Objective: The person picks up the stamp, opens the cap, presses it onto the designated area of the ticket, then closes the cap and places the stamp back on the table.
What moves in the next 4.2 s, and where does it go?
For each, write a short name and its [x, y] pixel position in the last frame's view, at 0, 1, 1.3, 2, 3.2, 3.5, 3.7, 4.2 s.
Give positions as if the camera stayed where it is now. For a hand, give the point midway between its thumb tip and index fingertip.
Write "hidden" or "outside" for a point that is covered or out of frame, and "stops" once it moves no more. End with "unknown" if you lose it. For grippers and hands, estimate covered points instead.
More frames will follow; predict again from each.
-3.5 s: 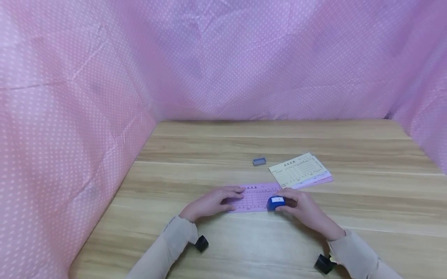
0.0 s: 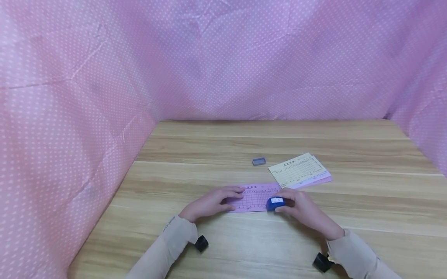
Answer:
blue stamp: [275, 204] [276, 202] [279, 197] stops
right hand: [273, 206] [274, 203] [278, 197] [281, 192] stops

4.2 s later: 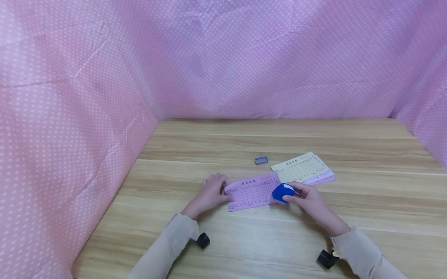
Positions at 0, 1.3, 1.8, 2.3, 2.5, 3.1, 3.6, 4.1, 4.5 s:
pink paper ticket: [253, 191] [253, 192] [250, 182] [249, 175] [249, 173] [249, 169] [257, 170] [261, 168] [263, 160]
left hand: [230, 196] [230, 195] [226, 190] [226, 184] [227, 182] [227, 176] [235, 173] [238, 168] [243, 163]

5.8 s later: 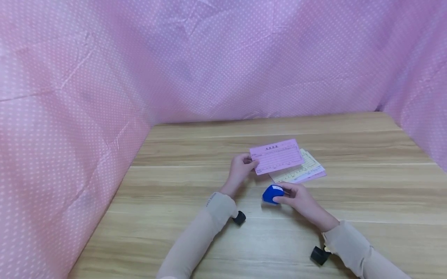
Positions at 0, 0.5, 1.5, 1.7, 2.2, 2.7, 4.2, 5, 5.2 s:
pink paper ticket: [277, 157] [282, 156] [287, 162] [287, 162] [289, 162] [288, 163] [285, 166] stops
left hand: [258, 161] [264, 160] [272, 165] [273, 167] [277, 168] [274, 166] [254, 156] [251, 160] [250, 160]

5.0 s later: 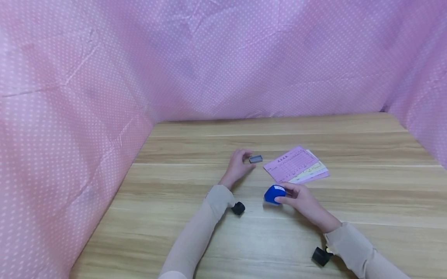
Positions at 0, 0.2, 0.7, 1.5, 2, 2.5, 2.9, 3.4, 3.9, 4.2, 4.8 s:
blue stamp: [275, 195] [275, 194] [275, 195] [274, 195] [275, 195] [276, 193] [279, 185] [278, 164] [274, 156] [271, 157] [268, 158]
small gray stamp cap: [256, 159] [256, 159] [256, 159] [256, 149] [257, 153] [256, 161] [252, 162] [251, 163] [253, 164] stops
right hand: [275, 192] [275, 192] [275, 193] [275, 193] [275, 192] [275, 190] [279, 183] [279, 163] [274, 154] [270, 155] [267, 157]

